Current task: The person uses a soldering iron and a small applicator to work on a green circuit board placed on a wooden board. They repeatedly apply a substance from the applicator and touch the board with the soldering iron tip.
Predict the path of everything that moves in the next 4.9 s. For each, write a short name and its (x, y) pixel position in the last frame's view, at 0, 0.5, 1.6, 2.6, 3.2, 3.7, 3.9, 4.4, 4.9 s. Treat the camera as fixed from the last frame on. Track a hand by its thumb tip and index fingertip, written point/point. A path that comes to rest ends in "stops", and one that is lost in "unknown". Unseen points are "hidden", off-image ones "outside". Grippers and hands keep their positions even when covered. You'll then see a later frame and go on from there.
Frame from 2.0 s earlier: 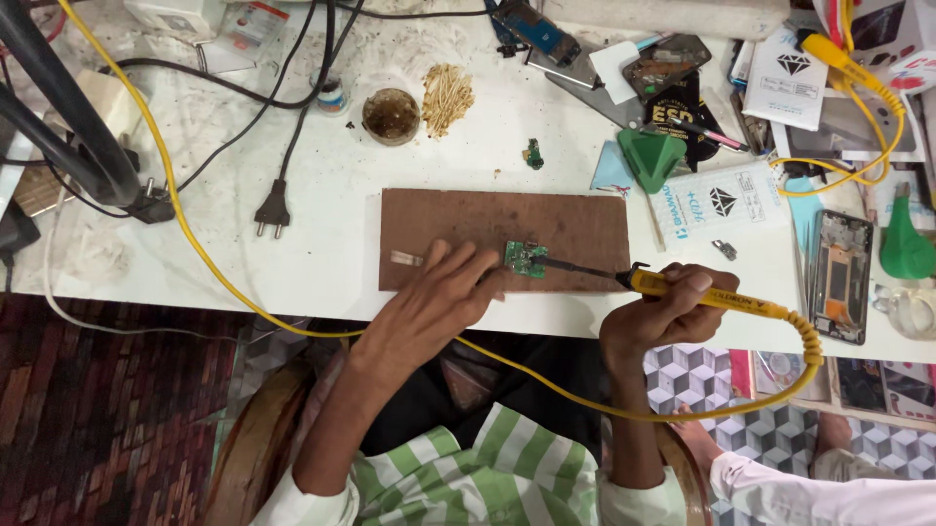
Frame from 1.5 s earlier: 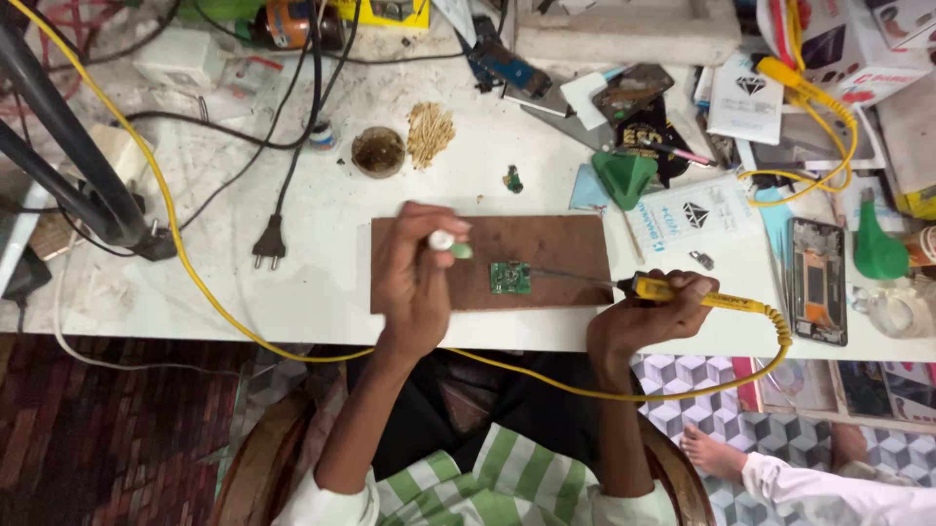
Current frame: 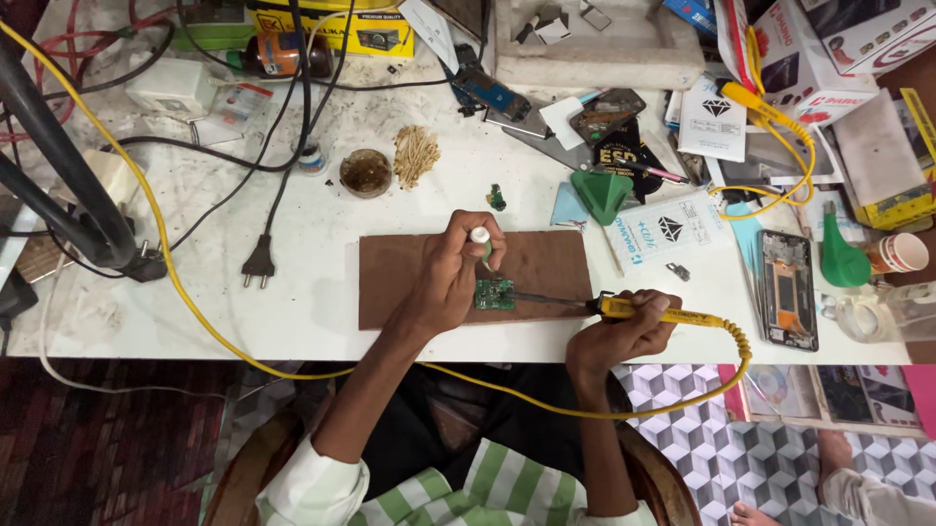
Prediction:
yellow soldering iron: (626, 308) (622, 307) (616, 306) (614, 303) (597, 308) (674, 254) (630, 162) (527, 142) (509, 132)
green applicator tool with white cap: (481, 244) (485, 246) (499, 258) (500, 250) (485, 259) (479, 253) (475, 251) (476, 250) (468, 248)
left hand: (483, 236)/(497, 232) (490, 245)/(503, 232) (490, 271)/(505, 198) (487, 270)/(519, 205) (476, 277)/(509, 222) (472, 266)/(497, 205) (474, 254)/(502, 214) (471, 256)/(484, 225) (467, 252)/(478, 224)
right hand: (665, 301)/(642, 307) (664, 305)/(641, 309) (661, 302)/(637, 307) (658, 299)/(636, 302) (633, 302)/(611, 302) (702, 260)/(679, 255) (645, 163)/(631, 149) (536, 149)/(527, 134) (513, 140)/(502, 124)

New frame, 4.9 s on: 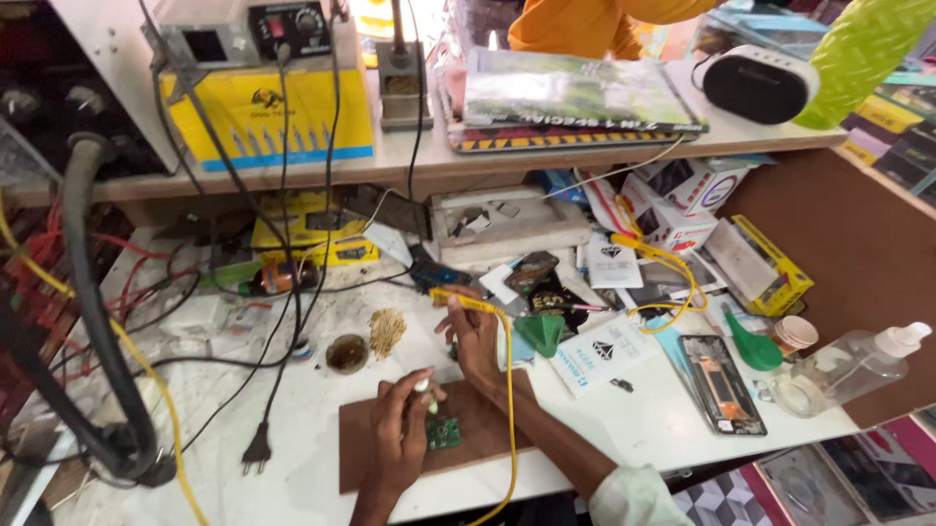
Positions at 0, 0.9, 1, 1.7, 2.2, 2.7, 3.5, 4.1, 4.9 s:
yellow soldering iron: (450, 297) (408, 322) (409, 325) (403, 327) (409, 325) (603, 358) (618, 440) (571, 439) (556, 428)
left hand: (426, 395)/(431, 370) (437, 396)/(430, 368) (438, 397)/(431, 368) (440, 397)/(430, 367) (440, 399)/(432, 366) (437, 405)/(435, 374) (430, 402)/(425, 377) (431, 393)/(420, 358) (435, 390)/(417, 354)
right hand: (453, 302)/(445, 292) (418, 317)/(410, 314) (415, 318)/(408, 317) (409, 322)/(404, 323) (417, 320)/(409, 319) (629, 377)/(605, 360) (630, 449)/(622, 431) (588, 430)/(581, 428) (569, 419)/(560, 421)

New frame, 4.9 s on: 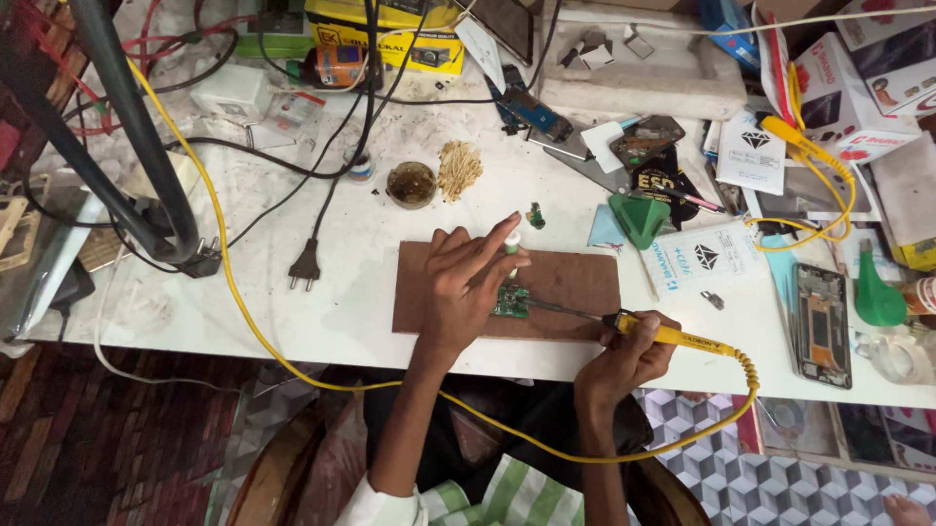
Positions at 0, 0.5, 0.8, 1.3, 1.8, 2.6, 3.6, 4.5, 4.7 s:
yellow soldering iron: (635, 326) (631, 320) (633, 326) (634, 324) (636, 317) (632, 320) (609, 299) (638, 331) (636, 329)
green applicator tool with white cap: (512, 247) (509, 250) (511, 254) (509, 253) (509, 253) (507, 253) (517, 265) (507, 268) (507, 271)
left hand: (525, 260)/(519, 214) (520, 262)/(515, 217) (519, 262)/(516, 218) (513, 259)/(513, 217) (518, 260)/(513, 219) (516, 261)/(510, 219) (531, 278)/(518, 237) (533, 283)/(504, 243) (533, 284)/(506, 244)
right hand: (656, 322)/(640, 320) (649, 315)/(633, 318) (648, 319)/(635, 321) (656, 318)/(639, 319) (656, 311)/(640, 314) (647, 312)/(631, 317) (593, 285)/(595, 289) (660, 320)/(642, 322) (655, 319)/(639, 321)

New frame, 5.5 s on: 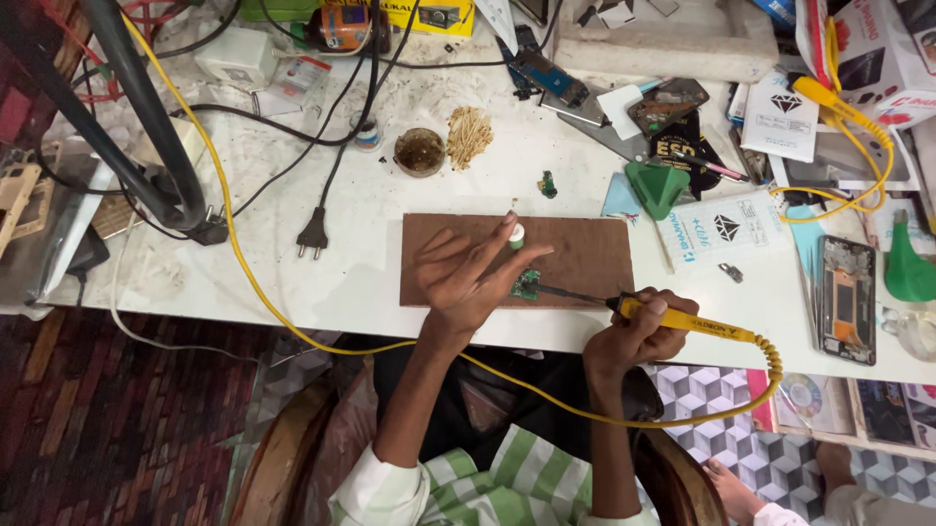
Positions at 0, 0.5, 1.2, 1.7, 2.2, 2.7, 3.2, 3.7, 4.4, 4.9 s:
yellow soldering iron: (643, 311) (642, 314) (644, 315) (624, 307) (661, 309) (648, 311) (648, 311) (640, 311) (629, 299) (626, 280)
green applicator tool with white cap: (516, 241) (537, 238) (535, 243) (522, 242) (521, 244) (519, 242) (518, 241) (517, 241) (528, 245) (532, 261)
left hand: (541, 251)/(510, 212) (550, 254)/(538, 200) (547, 256)/(543, 210) (541, 256)/(531, 208) (543, 258)/(525, 206) (541, 257)/(522, 205) (538, 257)/(520, 205) (537, 255)/(517, 201) (544, 249)/(534, 204) (545, 260)/(534, 225)
right hand: (663, 301)/(650, 298) (661, 303)/(643, 305) (656, 305)/(644, 304) (622, 294)/(623, 300) (688, 302)/(673, 301) (670, 299)/(656, 299) (669, 301)/(655, 300) (651, 296)/(641, 305) (615, 278)/(612, 287) (612, 271)/(611, 271)

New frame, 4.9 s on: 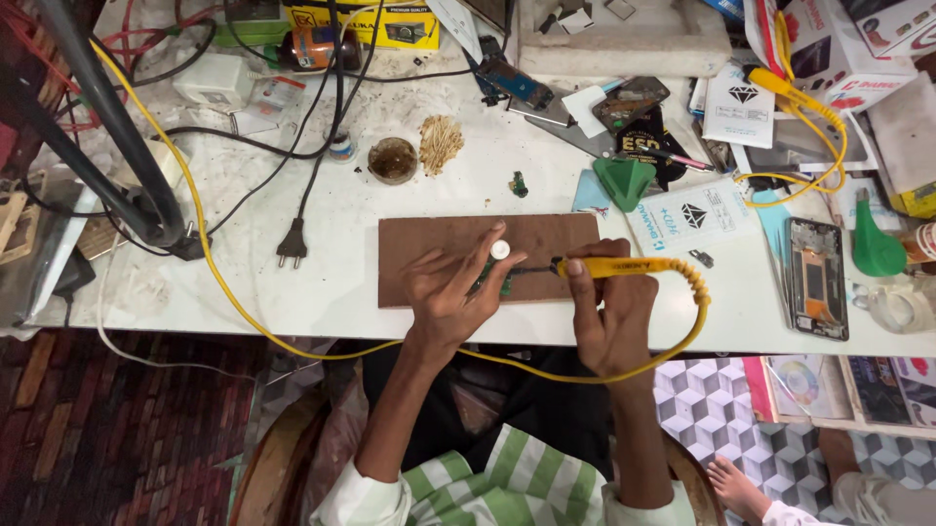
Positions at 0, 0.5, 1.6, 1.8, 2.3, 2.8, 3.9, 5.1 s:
yellow soldering iron: (588, 267) (582, 268) (629, 306) (625, 300) (611, 298) (611, 300) (614, 298) (617, 304)
green applicator tool with white cap: (499, 256) (469, 260) (465, 256) (462, 252) (460, 253) (461, 252) (461, 255) (460, 261)
left hand: (513, 254)/(496, 221) (490, 257)/(465, 226) (485, 252)/(453, 228) (483, 249)/(451, 224) (481, 248)/(444, 221) (482, 250)/(443, 223) (483, 250)/(448, 225) (484, 256)/(448, 230)
right hand: (573, 260)/(575, 261) (564, 266)/(567, 261) (647, 296)/(633, 298) (642, 289)/(628, 293) (625, 287)/(613, 290) (624, 289)/(616, 293) (631, 286)/(620, 291) (638, 295)/(624, 297)

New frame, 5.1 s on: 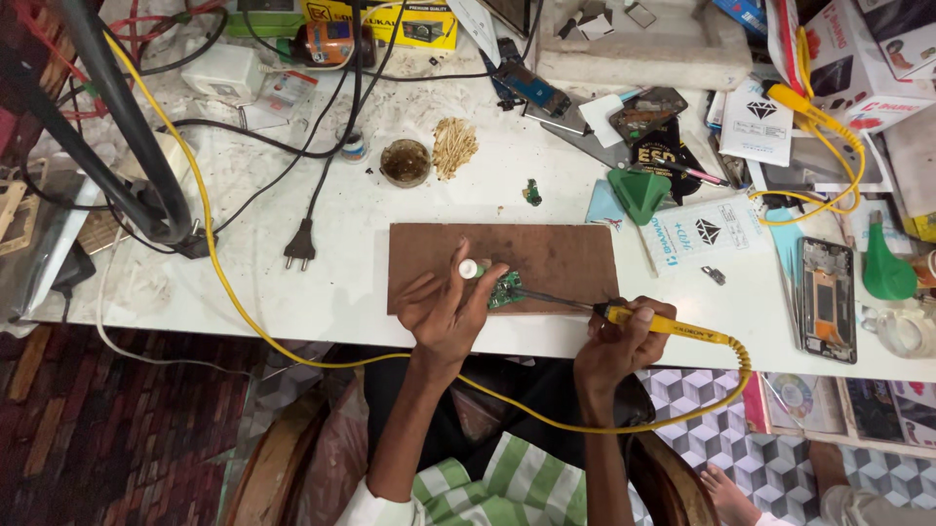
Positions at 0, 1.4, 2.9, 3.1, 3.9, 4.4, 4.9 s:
yellow soldering iron: (629, 317) (621, 319) (615, 322) (614, 323) (619, 322) (618, 325) (644, 340)
green applicator tool with white cap: (475, 272) (474, 278) (479, 281) (487, 273) (493, 255) stops
left hand: (498, 267)/(465, 240) (496, 273)/(474, 252) (494, 272)/(474, 249) (498, 268)/(477, 238) (503, 261)/(496, 230) stops
right hand: (651, 309)/(635, 310) (636, 315)/(628, 317) (627, 313)/(611, 316) (627, 312)/(610, 315) (630, 312)/(615, 315) (630, 315)/(614, 318) (669, 335)/(655, 334)

